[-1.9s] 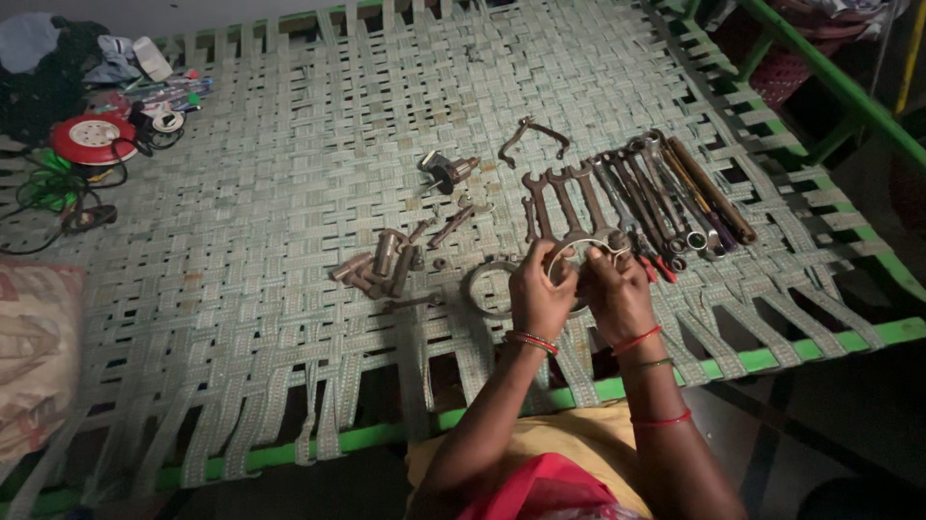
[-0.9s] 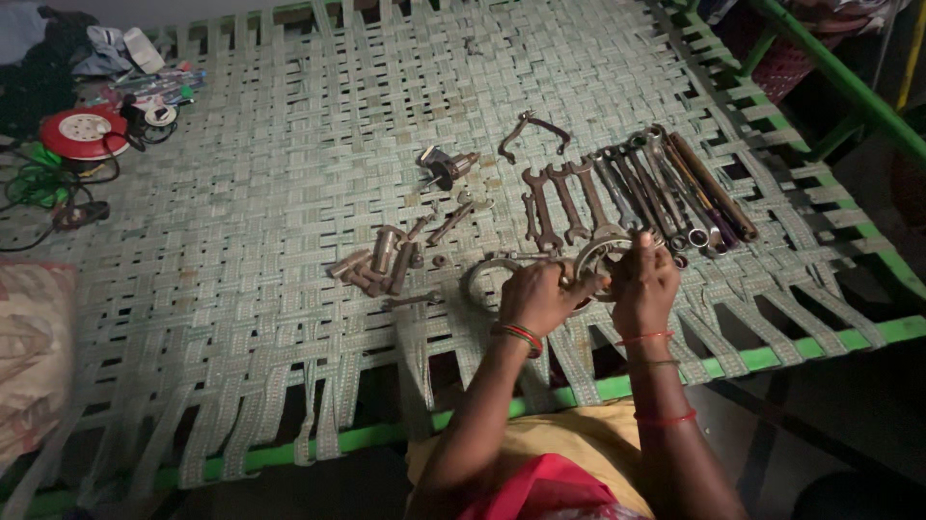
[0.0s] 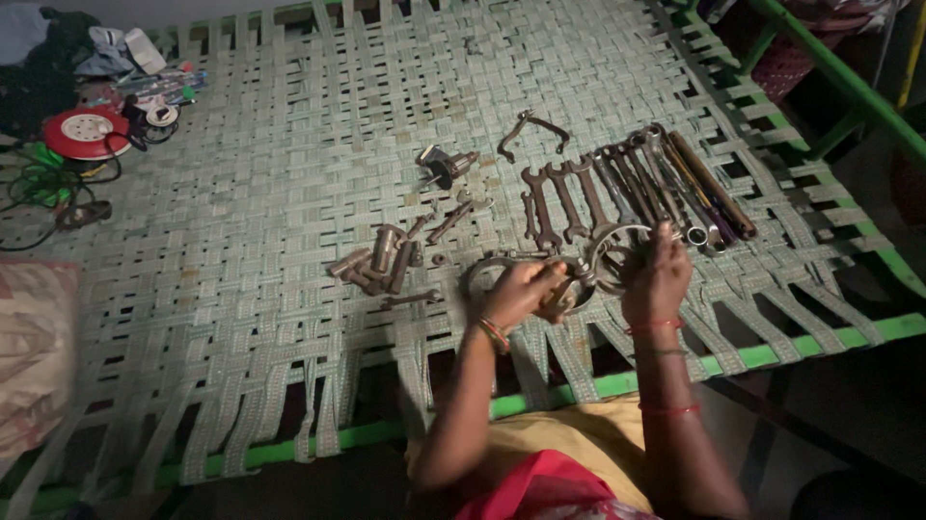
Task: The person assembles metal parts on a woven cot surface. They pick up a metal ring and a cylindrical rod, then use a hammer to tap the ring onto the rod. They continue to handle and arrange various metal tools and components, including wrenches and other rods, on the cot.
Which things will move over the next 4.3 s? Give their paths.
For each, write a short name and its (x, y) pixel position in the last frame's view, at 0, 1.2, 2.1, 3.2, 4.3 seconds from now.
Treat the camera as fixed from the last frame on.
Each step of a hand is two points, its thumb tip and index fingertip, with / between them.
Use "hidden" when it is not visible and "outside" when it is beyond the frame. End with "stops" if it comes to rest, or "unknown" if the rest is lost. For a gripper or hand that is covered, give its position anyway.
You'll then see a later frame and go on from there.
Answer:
thin metal ring clamp with bolt: (624, 257) (592, 253) (577, 255) (573, 262) (566, 261)
left hand: (563, 266)/(570, 283) (575, 265)/(574, 252) (569, 264)/(558, 245) (558, 258)/(554, 251) (540, 247)/(549, 244)
right hand: (670, 228)/(652, 254) (623, 238)/(608, 249) (614, 241)/(599, 239) (615, 250)/(590, 252) (578, 261)/(578, 253)

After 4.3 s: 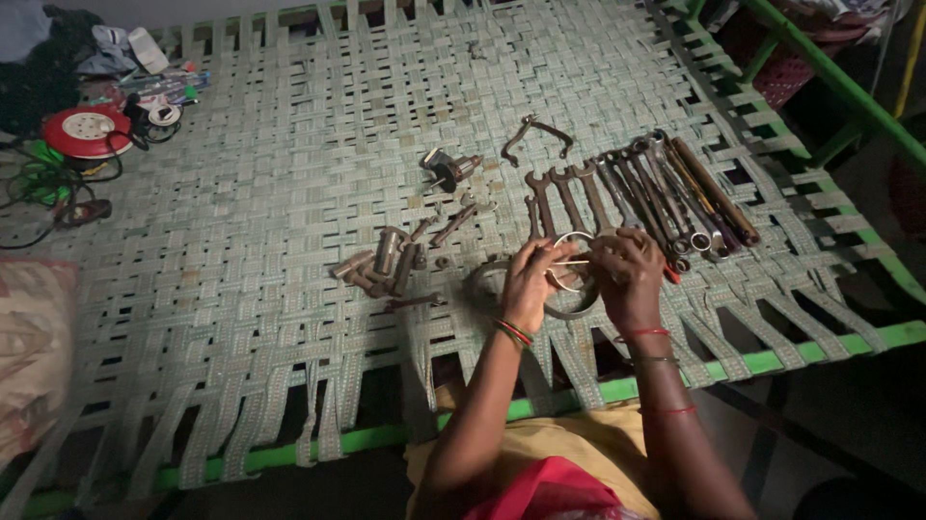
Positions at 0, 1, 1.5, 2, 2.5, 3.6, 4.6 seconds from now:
thin metal ring clamp with bolt: (574, 261) (578, 263) (571, 265) (573, 264) (553, 263) (504, 237) (463, 298)
left hand: (548, 248)/(556, 245) (551, 252)/(561, 245) (556, 254)/(561, 246) (544, 249)/(552, 248) (521, 247)/(535, 251) (494, 245)/(482, 235) (468, 256)/(466, 270)
right hand: (587, 262)/(587, 254) (601, 254)/(593, 242) (609, 253)/(592, 244) (612, 247)/(594, 243) (597, 253)/(586, 248) (537, 273)/(535, 269) (536, 278)/(531, 277)

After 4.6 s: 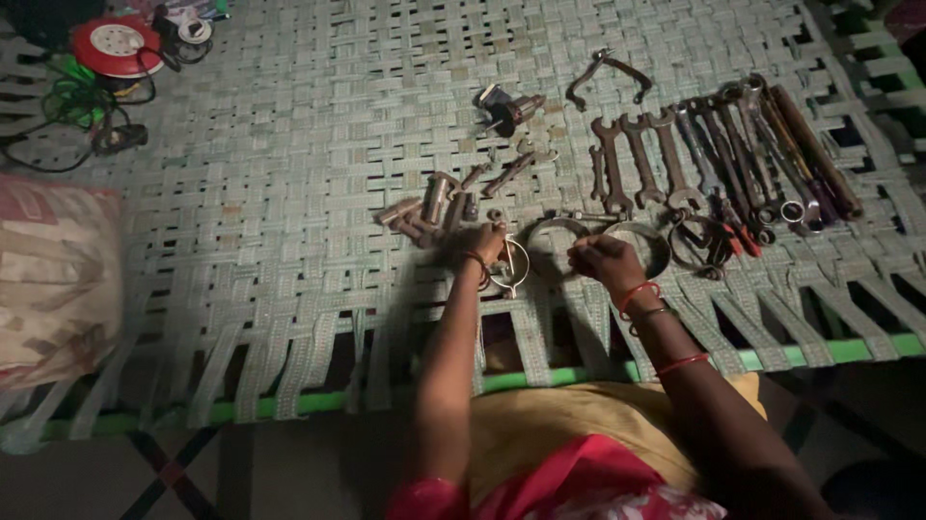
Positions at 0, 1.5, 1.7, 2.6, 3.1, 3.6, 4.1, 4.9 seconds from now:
rusty metal rod: (509, 173) (509, 173) (511, 167) (588, 199) (612, 201) (617, 209) (591, 207) (458, 188)
left hand: (509, 219)/(506, 234) (490, 212)/(487, 194) (495, 193)/(495, 184) (561, 221)/(562, 219) (596, 230)/(596, 227) (599, 227)/(598, 247) (575, 222)/(575, 221) (454, 218)/(456, 198)
right hand: (584, 248)/(578, 246) (557, 256)/(552, 255) (558, 251)/(554, 254) (591, 216)/(587, 210) (606, 210)/(596, 218) (614, 202)/(617, 213) (593, 211)/(586, 200) (572, 230)/(564, 227)

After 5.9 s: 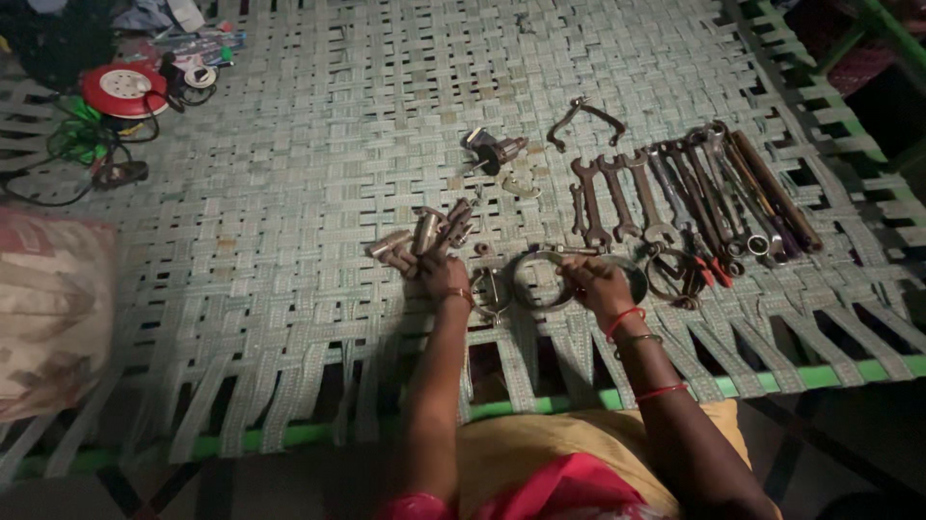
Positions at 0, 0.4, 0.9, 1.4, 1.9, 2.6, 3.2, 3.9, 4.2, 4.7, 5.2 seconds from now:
small open-end wrench: hidden hidden (457, 271) (474, 237) (575, 242) (649, 224) (633, 224) (633, 243) (605, 231) (606, 252) (609, 244)
left hand: (449, 260)/(439, 258) (450, 256)/(437, 251) (471, 271)/(462, 270) (491, 236)/(481, 216) (565, 218)/(552, 208) (635, 226)/(636, 217) (611, 228)/(614, 216) (603, 246)/(607, 239) (596, 249)/(584, 256) (585, 246)/(586, 240) (589, 246)/(596, 243)
right hand: (571, 264)/(564, 271) (573, 266)/(567, 270) (573, 265)/(565, 269) (570, 265)/(562, 269) (581, 259)/(574, 270) (639, 250)/(624, 257) (621, 261)/(609, 265) (619, 259)/(607, 274) (609, 269)/(593, 267) (604, 278)/(589, 292) (606, 279)/(590, 291)

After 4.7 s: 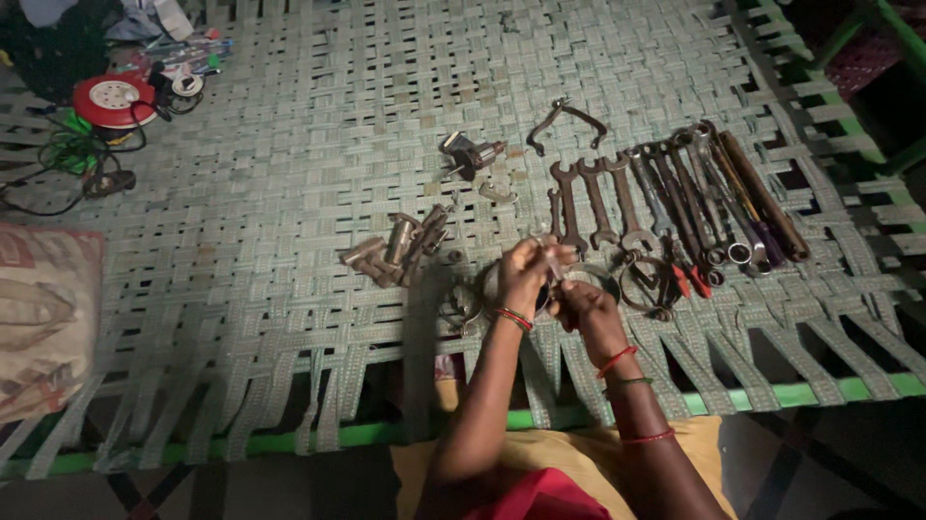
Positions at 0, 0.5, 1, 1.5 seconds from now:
left hand: (551, 251)/(554, 245) (555, 251)/(563, 247) (566, 252)/(566, 248) (566, 253)/(574, 239)
right hand: (569, 284)/(555, 298) (571, 284)/(556, 297) (590, 275)/(569, 282) (574, 280)/(564, 291)

